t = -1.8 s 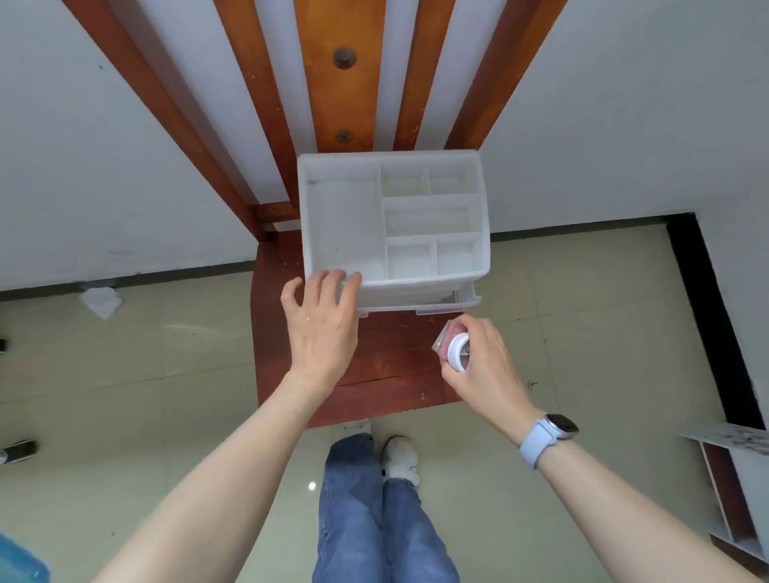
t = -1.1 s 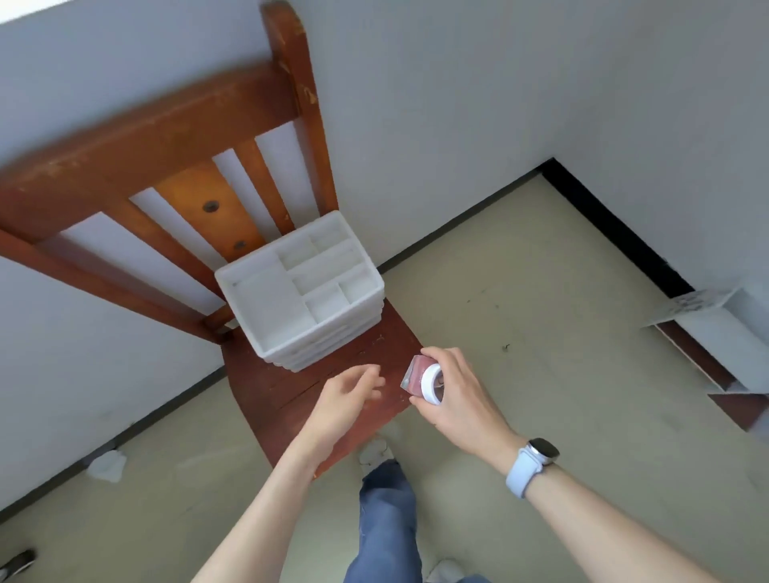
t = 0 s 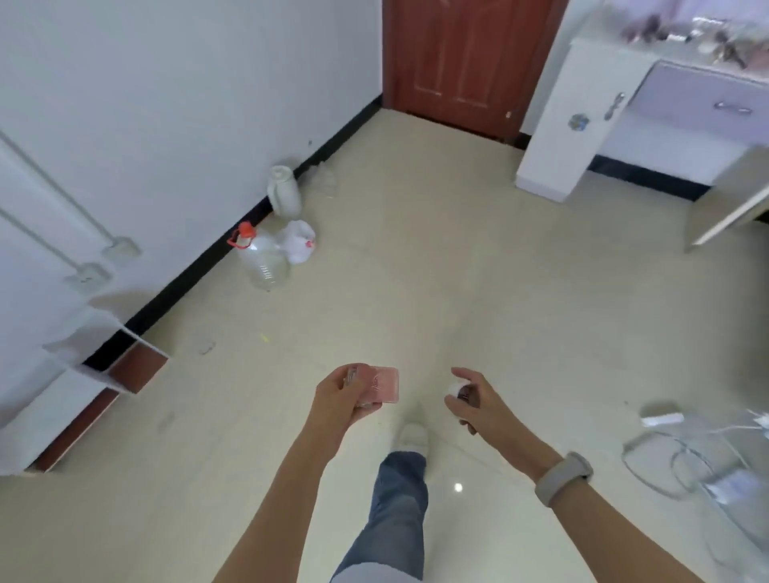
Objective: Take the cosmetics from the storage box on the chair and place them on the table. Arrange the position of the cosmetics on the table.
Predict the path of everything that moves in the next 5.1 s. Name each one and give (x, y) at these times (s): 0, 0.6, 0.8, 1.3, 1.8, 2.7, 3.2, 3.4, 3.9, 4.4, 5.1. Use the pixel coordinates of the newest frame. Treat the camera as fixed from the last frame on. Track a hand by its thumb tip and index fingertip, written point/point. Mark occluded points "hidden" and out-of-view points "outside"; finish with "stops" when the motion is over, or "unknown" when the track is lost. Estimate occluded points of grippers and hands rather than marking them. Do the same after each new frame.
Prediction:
pink square blush compact: (381, 385) (587, 171) (628, 131) (650, 64) (667, 32) (671, 50) (672, 56) (679, 53) (680, 44) stops
round white compact: (464, 396) (651, 223) (685, 173) (694, 82) (693, 43) stops
clear false eyelash case: hidden hidden hidden (611, 16) (611, 16) (611, 16) (611, 16) (611, 16) (611, 16) (602, 26) outside
left hand: (371, 373)/(375, 373) (590, 157)/(586, 167) (628, 122)/(627, 129) (648, 54)/(640, 63) (661, 30)/(659, 32) (665, 47)/(652, 49) (667, 53)/(650, 54) (669, 50)/(653, 53) (601, 32)/(588, 30) (593, 39)/(576, 44) (593, 15)/(580, 22)
right hand: (444, 396)/(447, 370) (656, 219)/(651, 211) (689, 168)/(684, 165) (699, 79)/(696, 80) (696, 40)/(699, 44) (685, 38)/(675, 40) (688, 56)/(676, 53) (688, 48)/(680, 51) (630, 18)/(618, 15) (611, 28)/(591, 23) outside

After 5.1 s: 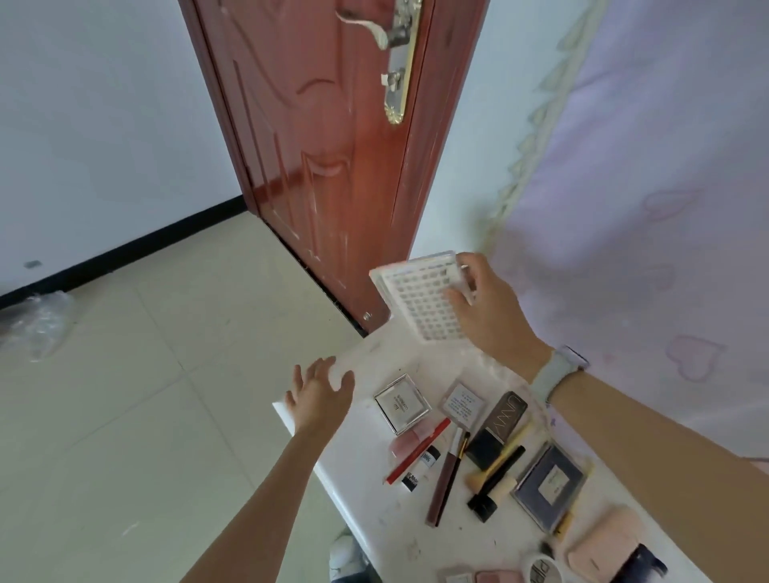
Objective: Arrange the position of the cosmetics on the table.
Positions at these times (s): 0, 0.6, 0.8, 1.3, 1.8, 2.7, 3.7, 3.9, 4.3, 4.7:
clear false eyelash case: (425, 297) (348, 294) (362, 297) (381, 309) (388, 314) (390, 320) (397, 355) (411, 337) (434, 335) (440, 334)
left hand: (346, 367)/(333, 353) (275, 269)/(350, 261) (287, 265)/(361, 257) (378, 310)/(391, 263) (392, 311)/(388, 264) (437, 321)/(356, 236) (367, 329)/(382, 336) (390, 327)/(384, 331) (418, 338)/(409, 344) (428, 357)/(417, 365)
right hand: (447, 284)/(450, 258) (407, 312)/(422, 304) (417, 326)/(428, 296) (415, 348)/(391, 300) (397, 349)/(386, 292) (424, 350)/(411, 322) (484, 337)/(480, 324) (488, 313)/(480, 301) (488, 297)/(480, 287) (502, 340)/(497, 304)

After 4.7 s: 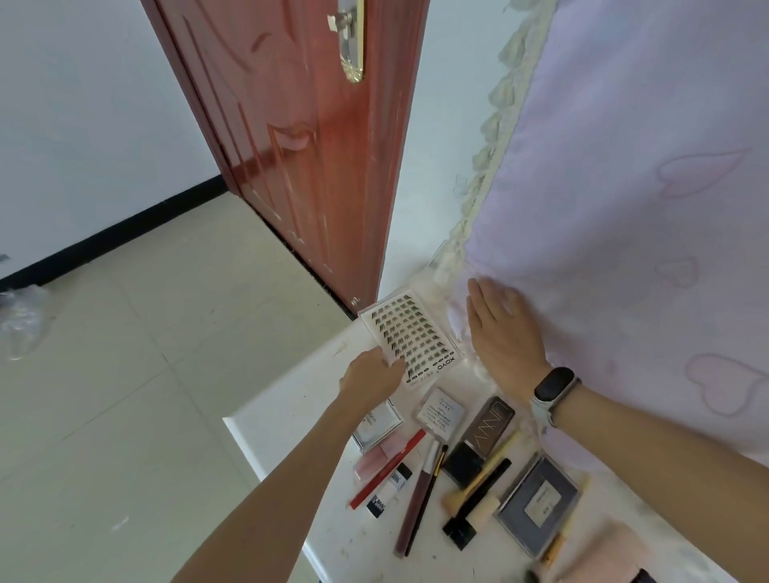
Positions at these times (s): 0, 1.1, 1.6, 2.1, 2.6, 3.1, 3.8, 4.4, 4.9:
silver square powder compact: (376, 424) (357, 394) (332, 400) (288, 419) (276, 417) (288, 424) (307, 410) (309, 402) (305, 409)
left hand: (401, 359)/(390, 367) (299, 427)/(301, 406) (305, 385)/(318, 361) (253, 382)/(311, 390) (264, 404)/(256, 362) (274, 392)/(319, 414) (286, 389)/(324, 385) (287, 382)/(321, 386) (282, 384)/(324, 390)
right hand: (487, 337)/(481, 295) (345, 401)/(360, 355) (329, 408)/(337, 390) (312, 444)/(304, 412) (323, 405)/(299, 390) (318, 427)/(291, 392) (326, 427)/(303, 392) (323, 420)/(306, 389) (313, 412)/(294, 385)

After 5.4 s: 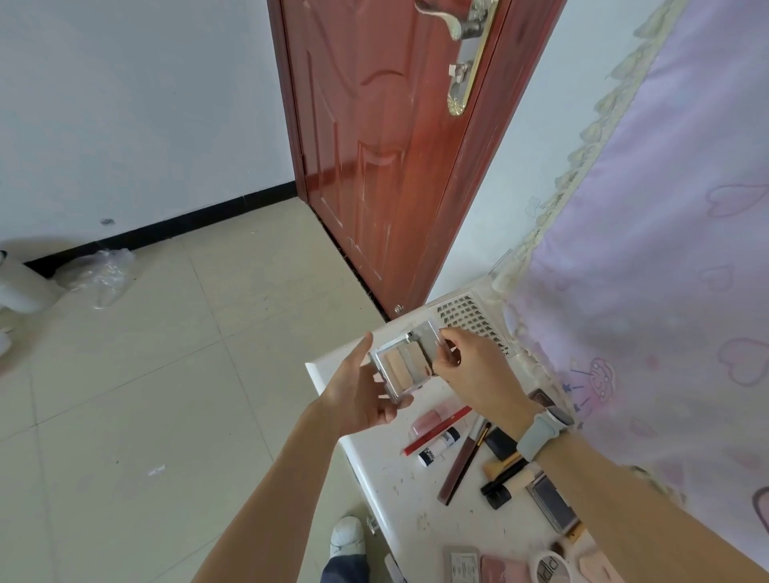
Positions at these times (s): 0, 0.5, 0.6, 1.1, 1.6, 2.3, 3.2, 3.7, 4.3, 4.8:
silver square powder compact: (402, 364) (398, 357) (399, 356) (425, 344) stops
clear four-color eyeshadow palette: (496, 387) (496, 387) (496, 387) (496, 387) (496, 387) (496, 387) (485, 384) (484, 386) (504, 385) (461, 389)
left hand: (378, 335)/(412, 367) (413, 362)/(375, 336) (411, 360)/(372, 332) (409, 358)/(399, 328) (400, 381)/(419, 346) (396, 391)/(403, 348) (398, 376)/(408, 352) (397, 393)/(406, 352) (400, 387)/(398, 356) (458, 364)/(468, 372)
right hand: (436, 352)/(441, 355) (439, 358)/(438, 358) (443, 361)/(439, 362) (447, 364)/(450, 370) (443, 369)/(440, 369) (490, 370)/(486, 368) (476, 393)/(491, 369) (473, 395)/(489, 370) (509, 372)/(511, 365) (453, 398)/(460, 385)

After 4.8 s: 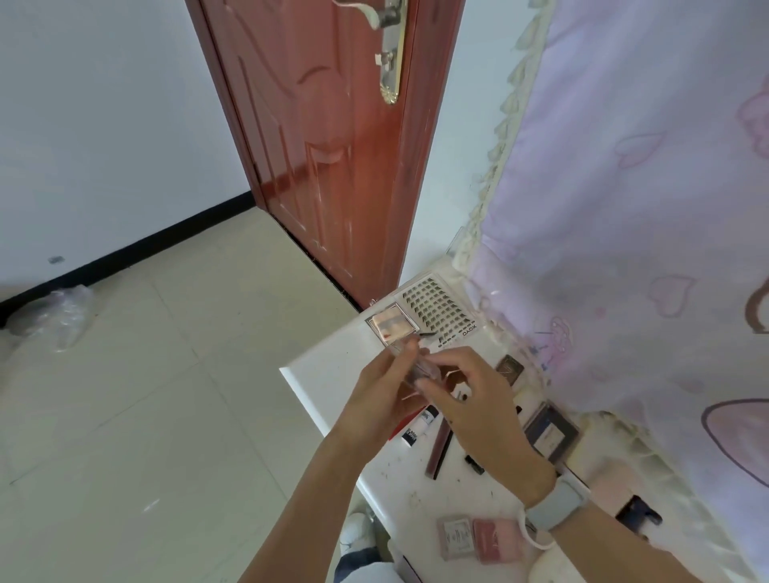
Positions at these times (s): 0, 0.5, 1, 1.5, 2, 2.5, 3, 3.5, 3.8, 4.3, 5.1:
clear four-color eyeshadow palette: (417, 363) (377, 368) (366, 365) (381, 390) (397, 398) (357, 390) (361, 355) stops
pink lip gloss tube: hidden hidden hidden hidden hidden hidden hidden (419, 411) (414, 415) (423, 413) (403, 453)
left hand: (417, 341)/(431, 348) (369, 331)/(369, 302) (402, 389)/(365, 293) (407, 411)/(396, 335) (419, 432)/(404, 357) (341, 381)/(349, 380) (356, 347)/(350, 333) (362, 415)/(345, 377) (362, 415)/(345, 376) (408, 442)/(399, 401) (412, 458)/(408, 440)
right hand: (416, 374)/(419, 360) (396, 377)/(387, 372) (386, 353)/(361, 343) (397, 381)/(374, 373) (425, 390)/(409, 387) (404, 418)/(399, 413) (385, 398)/(385, 384) (412, 404)/(418, 385) (405, 420)/(415, 391) (428, 404)/(418, 408) (418, 436)/(422, 443)

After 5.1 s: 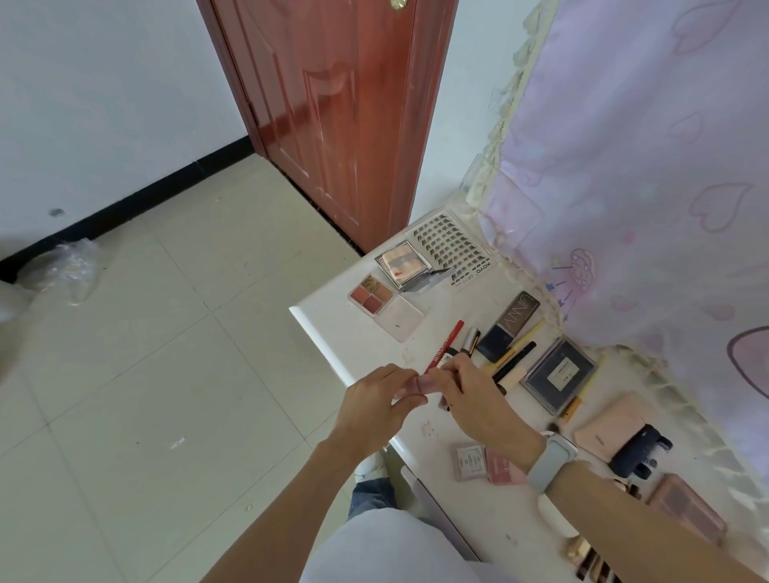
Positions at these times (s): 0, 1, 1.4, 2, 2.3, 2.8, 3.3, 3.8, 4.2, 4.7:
pink lip gloss tube: (417, 385) (410, 385) (410, 358) (402, 384) (403, 393) (389, 397) (335, 334) (335, 307) (341, 303) (341, 305)
pink lip gloss cap with applicator: hidden (437, 386) (435, 383) (430, 377) (434, 387) (420, 385) (422, 349) (367, 327) (360, 319) (358, 319)
left hand: (426, 388)/(422, 372) (404, 358)/(405, 369) (412, 355)/(415, 345) (417, 387)/(408, 374) (419, 403)/(415, 386) (403, 387)/(403, 395) (338, 334)/(339, 328) (341, 313)/(344, 298) (336, 312)/(341, 286) (333, 348)/(325, 319)
right hand: (432, 368)/(436, 375) (434, 387)/(425, 378) (422, 373)/(426, 354) (421, 373)/(423, 366) (425, 385)/(425, 384) (433, 391)/(405, 369) (411, 359)/(417, 348) (364, 330)/(368, 321) (357, 325)/(365, 311) (436, 342)/(442, 329)

